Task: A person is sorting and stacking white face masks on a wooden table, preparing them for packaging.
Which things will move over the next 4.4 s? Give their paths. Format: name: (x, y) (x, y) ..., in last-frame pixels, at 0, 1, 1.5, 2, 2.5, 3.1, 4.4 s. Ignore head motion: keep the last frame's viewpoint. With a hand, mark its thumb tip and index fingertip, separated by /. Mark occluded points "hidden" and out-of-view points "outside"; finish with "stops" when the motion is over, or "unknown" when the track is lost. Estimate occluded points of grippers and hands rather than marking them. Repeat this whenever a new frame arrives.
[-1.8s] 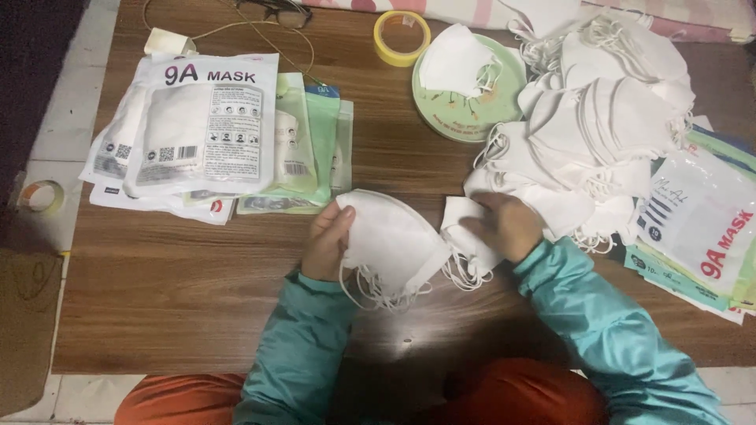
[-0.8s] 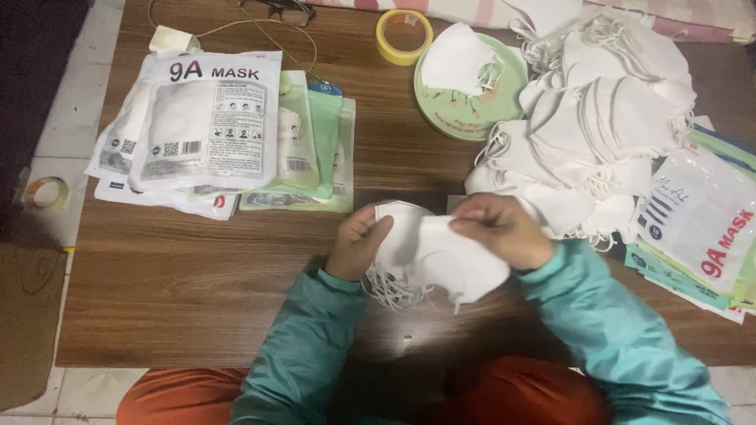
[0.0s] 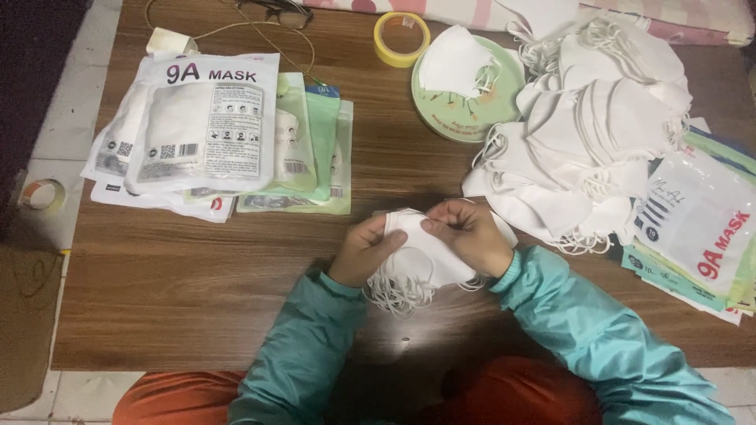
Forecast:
white face mask: hidden (469, 232) (476, 231) (476, 232) (494, 227) (425, 247) hidden
right hand: (422, 226)/(423, 221) (472, 228)/(477, 204) (483, 211)/(483, 196) (474, 224)/(477, 201) (498, 201)/(498, 189) (419, 233)/(419, 217) (486, 230)/(487, 212)

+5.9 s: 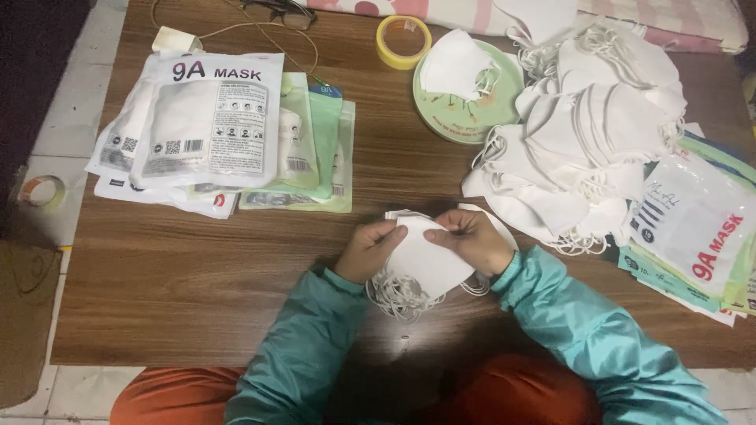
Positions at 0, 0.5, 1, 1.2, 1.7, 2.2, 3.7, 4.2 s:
white face mask: hidden (482, 239) (482, 239) (483, 241) (490, 217) (441, 252) hidden hidden
right hand: (424, 236)/(428, 232) (481, 228)/(491, 204) (480, 229)/(487, 212) (481, 230)/(484, 221) (499, 208)/(510, 181) (442, 230)/(445, 210) (456, 218)/(457, 210) (434, 225)/(436, 222)

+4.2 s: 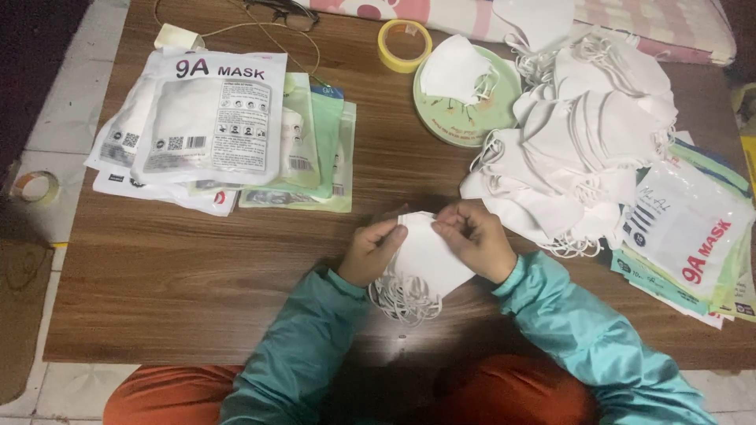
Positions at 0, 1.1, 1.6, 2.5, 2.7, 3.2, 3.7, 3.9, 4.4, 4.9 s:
stack of white face masks: (423, 257) (385, 226) (398, 233) (404, 241) (405, 241) (405, 242) (396, 231) (396, 228) (387, 223) (405, 243)
stack of white face masks: hidden (455, 241) (454, 260) stops
white face mask: hidden hidden (462, 222) (415, 239) (415, 239) (412, 239) hidden hidden hidden hidden
white face mask: hidden hidden hidden hidden hidden hidden (468, 235) (468, 235) (477, 233) (421, 246)
left hand: (406, 233)/(413, 227) (353, 198)/(360, 195) (378, 212)/(384, 206) (381, 215)/(395, 210) (382, 216)/(395, 209) (393, 223)/(400, 215) (373, 210)/(381, 206) (371, 207)/(379, 203) (365, 204)/(369, 198) (389, 219)/(400, 216)
right hand: (434, 226)/(436, 223) (466, 238)/(463, 235) (464, 220)/(468, 190) (422, 216)/(424, 213) (419, 217)/(422, 214) (415, 219)/(417, 217) (463, 239)/(483, 214) (465, 240)/(476, 220) (478, 222)/(483, 208) (421, 233)/(425, 224)

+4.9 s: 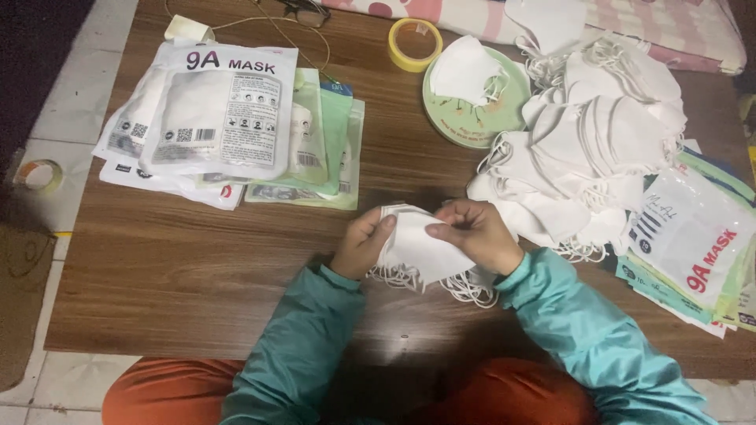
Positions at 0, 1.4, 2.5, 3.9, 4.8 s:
stack of white face masks: (411, 242) (400, 231) (401, 239) (403, 235) (410, 246)
white face mask: hidden (471, 228) (422, 242) hidden hidden
white face mask: hidden hidden hidden (476, 243) (435, 251)
right hand: (427, 232)/(431, 224) (476, 230)/(482, 203) (424, 226)/(429, 218) (483, 216)/(481, 207) (430, 226)/(431, 224)

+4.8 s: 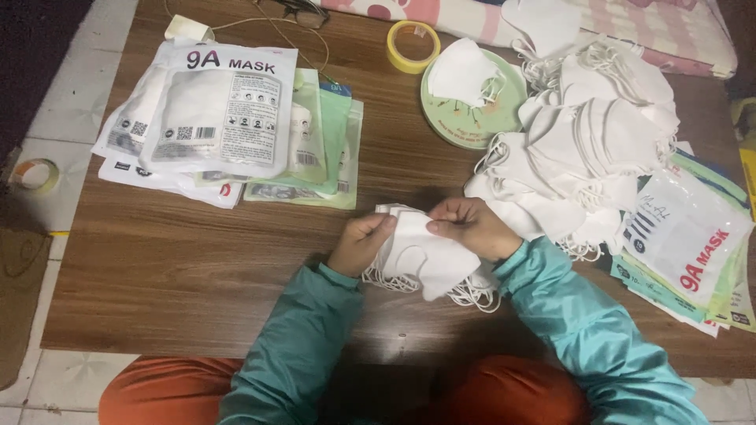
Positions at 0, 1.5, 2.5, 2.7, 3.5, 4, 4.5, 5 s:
white face mask: hidden (477, 241) (421, 244) (420, 243) hidden hidden hidden hidden
white face mask: hidden hidden hidden hidden (476, 244) (436, 247) (429, 254) hidden
left hand: (395, 222)/(406, 228) (389, 213)/(394, 215) (402, 224)/(410, 231) (399, 223)/(407, 230) (393, 218)/(401, 219) (404, 227)/(411, 229) (405, 232)/(414, 235) (399, 223)/(408, 228)
right hand: (428, 226)/(429, 225) (474, 221)/(477, 210) (422, 227)/(425, 221) (427, 221)/(431, 216) (477, 234)/(482, 222) (438, 231)/(439, 220) (425, 232)/(428, 224) (459, 213)/(462, 205)

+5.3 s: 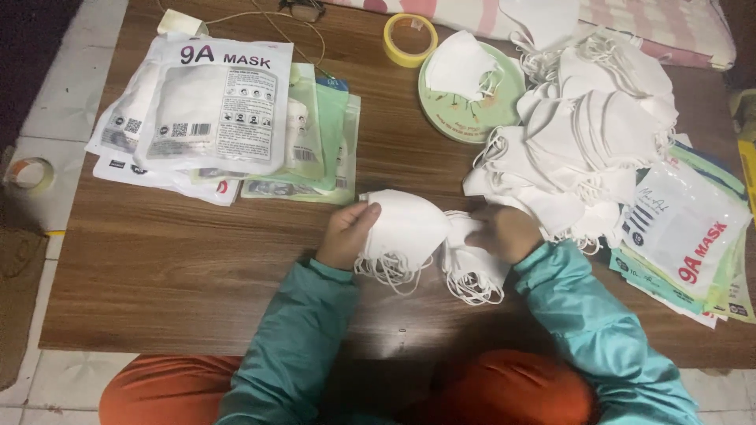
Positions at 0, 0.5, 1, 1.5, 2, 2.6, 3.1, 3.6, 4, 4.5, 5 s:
stack of white face masks: (404, 230) (401, 231) (408, 249) (415, 251) (404, 234) (404, 234) (410, 248) (417, 251) (410, 240) stops
white face mask: (475, 242) (485, 247) (431, 253) (429, 252) hidden hidden hidden hidden hidden hidden hidden
white face mask: hidden hidden hidden hidden (474, 243) (491, 248) (430, 252) (430, 253) hidden hidden hidden
white face mask: hidden hidden hidden hidden hidden hidden hidden hidden (475, 243) (472, 244) (490, 250)
left hand: (378, 208)/(389, 210) (383, 210)/(390, 212) (400, 225)/(402, 241) (401, 231)/(408, 235) (388, 212)/(392, 212) (387, 211)/(392, 213) (400, 224)/(407, 226) (408, 234)/(412, 231) (395, 219)/(399, 218) (394, 214)/(391, 208) (390, 212)/(396, 210)
right hand: (467, 239)/(470, 215) (490, 227)/(491, 214) (427, 233)/(428, 225) (426, 230)/(429, 222) (473, 231)/(470, 214) (495, 231)/(497, 223) (428, 234)/(432, 227) (422, 231)/(427, 225) (467, 217)/(465, 205) (470, 237)/(473, 221) (486, 235)/(486, 222)

